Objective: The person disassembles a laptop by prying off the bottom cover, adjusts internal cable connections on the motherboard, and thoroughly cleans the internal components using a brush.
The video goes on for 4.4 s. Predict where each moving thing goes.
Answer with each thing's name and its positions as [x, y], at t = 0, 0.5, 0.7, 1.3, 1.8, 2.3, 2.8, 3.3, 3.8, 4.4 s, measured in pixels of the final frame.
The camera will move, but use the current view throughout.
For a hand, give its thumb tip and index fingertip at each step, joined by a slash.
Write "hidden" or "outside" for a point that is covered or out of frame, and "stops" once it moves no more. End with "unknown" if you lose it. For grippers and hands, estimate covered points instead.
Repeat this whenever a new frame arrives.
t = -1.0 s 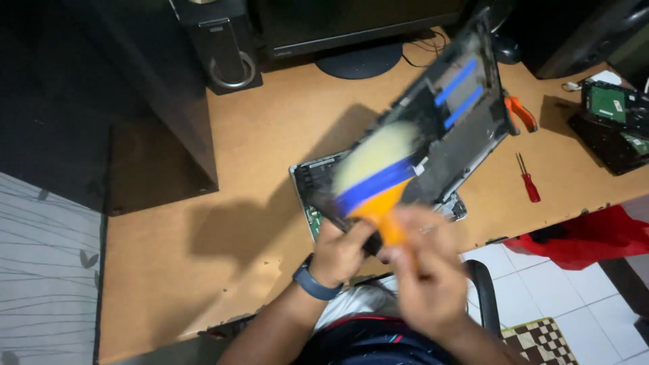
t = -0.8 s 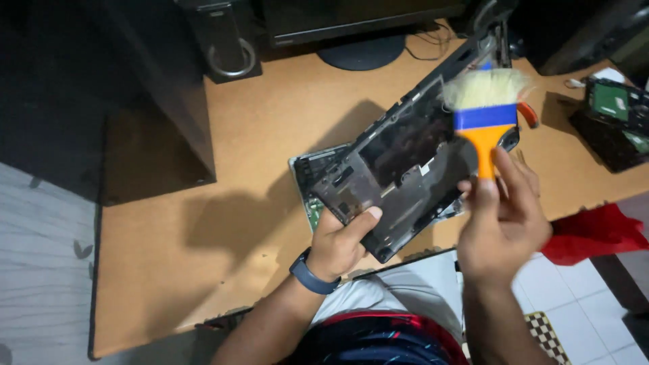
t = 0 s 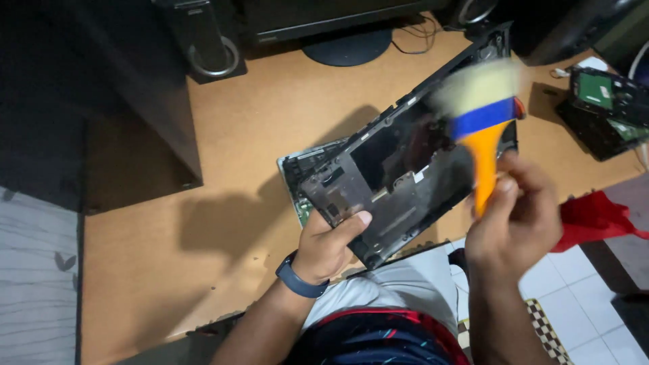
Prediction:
black laptop bottom cover: [411, 154] [407, 167] [401, 156] [390, 123] [346, 127] [359, 154] [377, 167] [373, 168] [373, 160] [367, 161]
orange-handled paintbrush: [483, 130] [448, 148] [436, 153] [426, 216] [421, 213] [526, 189] [521, 160] [509, 190] [410, 296] [497, 185]
left hand: [366, 215]/[365, 196] [366, 216]/[364, 194] [362, 213]/[362, 193] [336, 225]/[357, 172] [322, 223]/[334, 175] [326, 252]/[359, 191] [323, 219]/[369, 207] [326, 218]/[366, 208] [331, 223]/[365, 213] [353, 230]/[371, 223]
right hand: [501, 191]/[494, 169] [465, 206]/[476, 179] [469, 215]/[472, 192] [457, 245]/[452, 226] [445, 218]/[443, 206] [519, 197]/[515, 198] [507, 171]/[518, 176] [485, 208]/[487, 201] [416, 284]/[407, 256] [485, 187]/[483, 177]

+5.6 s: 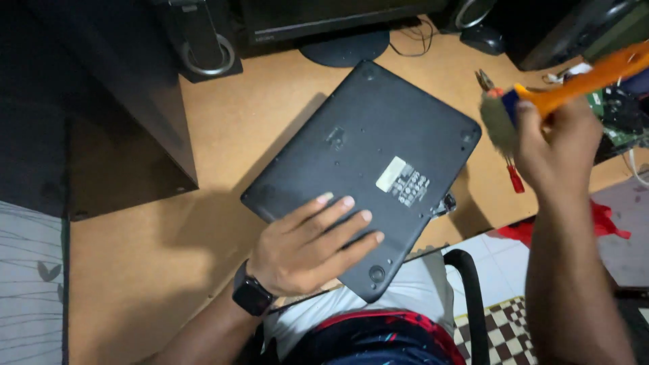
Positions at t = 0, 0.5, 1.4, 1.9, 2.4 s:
black laptop bottom cover: [363, 174] [330, 143] [343, 158] [310, 129] [302, 120]
orange-handled paintbrush: [535, 103] [516, 174] [507, 138] stops
opened laptop with exposed motherboard: [444, 206] [444, 206] [444, 206] [393, 176] [378, 131]
left hand: [358, 250]/[378, 236] [307, 222]/[326, 198] [325, 224]/[347, 208] [296, 230]/[300, 186] [292, 212]/[287, 176]
right hand: [523, 104]/[518, 102] [502, 174]/[521, 159] [478, 157]/[492, 137] [389, 251]/[401, 196] [361, 178]/[373, 144]

